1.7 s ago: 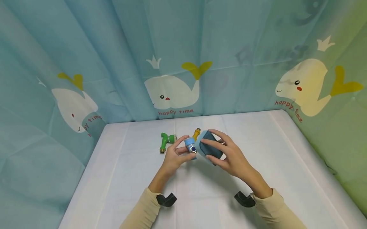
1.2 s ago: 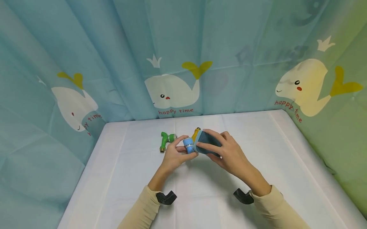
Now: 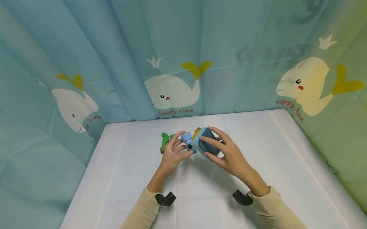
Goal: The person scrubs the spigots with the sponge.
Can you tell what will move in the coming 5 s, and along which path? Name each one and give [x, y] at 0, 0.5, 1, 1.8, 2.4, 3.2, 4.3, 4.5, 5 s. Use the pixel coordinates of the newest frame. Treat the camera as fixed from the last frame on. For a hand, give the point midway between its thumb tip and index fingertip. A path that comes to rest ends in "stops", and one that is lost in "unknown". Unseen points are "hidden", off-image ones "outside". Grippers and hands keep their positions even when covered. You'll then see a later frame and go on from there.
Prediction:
blue sponge with dark back: [207, 143] [211, 143] [204, 144] [202, 146] [203, 147] [207, 151] [205, 149] [206, 152] [206, 149]
blue spigot: [189, 144] [191, 145] [194, 149] [192, 149] stops
left hand: [189, 142] [188, 141] [193, 145] [189, 141] [192, 147] stops
right hand: [203, 148] [207, 146] [200, 150] [197, 151] [198, 152] [201, 156] stops

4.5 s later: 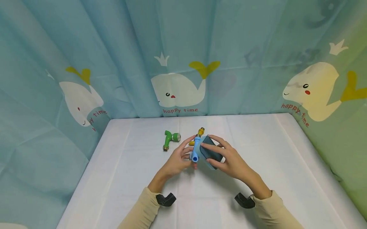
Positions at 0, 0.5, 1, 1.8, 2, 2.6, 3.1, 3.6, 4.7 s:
blue sponge with dark back: [210, 152] [210, 149] [208, 155] [209, 154] [211, 151] [215, 148] [210, 148] [210, 151] [255, 144]
blue spigot: [196, 149] [194, 149] [193, 150] [191, 146] [190, 146] [192, 149] [188, 155] [191, 150] [223, 139]
left hand: [197, 149] [195, 146] [195, 148] [193, 145] [193, 144] [194, 145] [194, 146] [195, 145] [223, 135]
right hand: [205, 153] [206, 154] [204, 159] [205, 156] [205, 154] [208, 153] [205, 155] [206, 157] [254, 141]

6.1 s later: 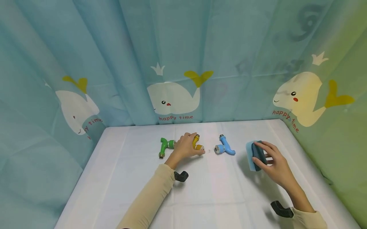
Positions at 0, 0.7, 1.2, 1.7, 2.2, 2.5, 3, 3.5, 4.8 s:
blue sponge with dark back: [256, 156] [254, 158] [242, 155] [207, 153] [202, 155] [202, 155] [203, 151] stops
yellow spigot: [196, 144] [198, 141] [191, 143] [193, 148] [189, 148] [190, 148] [194, 151] [196, 158] [186, 147]
left hand: [201, 142] [201, 140] [189, 143] [190, 147] [187, 148] [187, 149] [189, 151] [191, 155] [180, 148]
right hand: [255, 152] [252, 155] [241, 153] [206, 152] [198, 154] [197, 157] [199, 155] [200, 147] [198, 152]

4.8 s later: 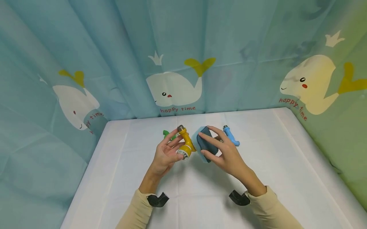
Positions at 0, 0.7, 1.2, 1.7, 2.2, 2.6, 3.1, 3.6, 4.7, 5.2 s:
blue sponge with dark back: [206, 144] [206, 148] [206, 145] [204, 148] [209, 147] [211, 146] [213, 147] [214, 147] [202, 148] [206, 145]
right hand: [200, 146] [200, 149] [201, 146] [199, 148] [205, 147] [208, 146] [210, 147] [211, 148] [198, 151] [199, 151]

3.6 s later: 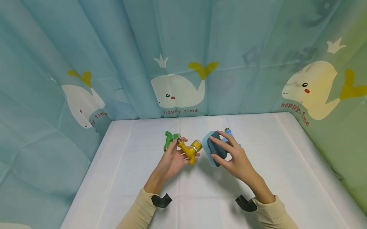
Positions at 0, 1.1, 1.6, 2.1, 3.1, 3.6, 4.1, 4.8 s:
blue sponge with dark back: [215, 148] [204, 149] [208, 146] [207, 147] [206, 141] [204, 142] [205, 143] [207, 144]
yellow spigot: [190, 150] [191, 148] [190, 147] [189, 145] [189, 149] [191, 151] [191, 155] [192, 158]
left hand: [182, 140] [190, 145] [188, 142] [184, 140] [184, 144] [186, 148] [189, 153] [190, 158]
right hand: [212, 149] [200, 151] [201, 151] [201, 148] [200, 141] [201, 140] [201, 144] [202, 144]

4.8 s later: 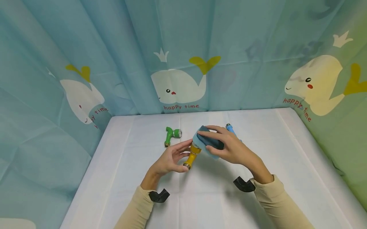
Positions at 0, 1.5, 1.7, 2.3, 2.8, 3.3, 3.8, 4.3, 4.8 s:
blue sponge with dark back: [209, 141] [197, 143] [200, 141] [207, 139] [201, 141] [214, 140] [216, 138] [213, 142] [211, 145]
yellow spigot: [193, 155] [185, 134] [187, 136] [186, 134] [187, 134] [187, 142] [188, 143] stops
left hand: [192, 154] [183, 135] [182, 133] [180, 129] [182, 130] [180, 131] [187, 139] [190, 144] [189, 144]
right hand: [204, 141] [193, 145] [195, 142] [201, 139] [198, 141] [209, 138] [212, 137] [209, 142] [207, 145]

